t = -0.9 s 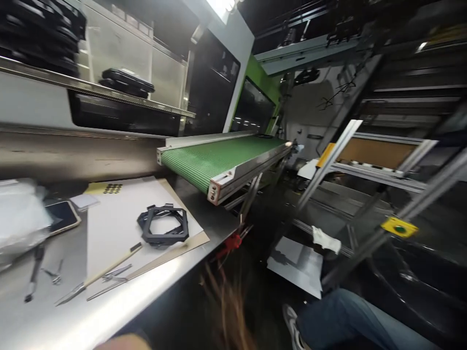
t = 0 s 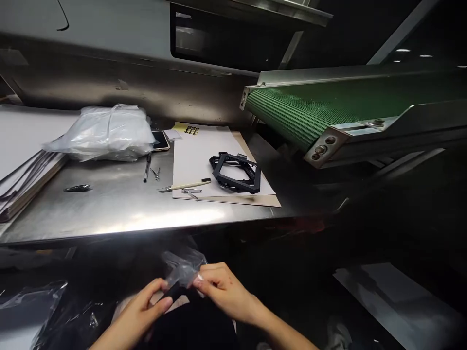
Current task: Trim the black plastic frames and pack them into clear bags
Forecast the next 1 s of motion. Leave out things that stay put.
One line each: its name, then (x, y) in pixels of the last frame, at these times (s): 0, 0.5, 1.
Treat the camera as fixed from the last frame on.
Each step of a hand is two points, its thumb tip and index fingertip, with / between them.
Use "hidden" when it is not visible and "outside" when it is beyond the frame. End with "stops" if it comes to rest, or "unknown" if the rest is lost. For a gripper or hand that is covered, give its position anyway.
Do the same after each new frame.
clear plastic bag: (182, 266) (173, 291) (155, 314)
black plastic frame: hidden (170, 308) (148, 322)
right hand: (193, 275)/(191, 294) (166, 345)/(158, 342) unknown

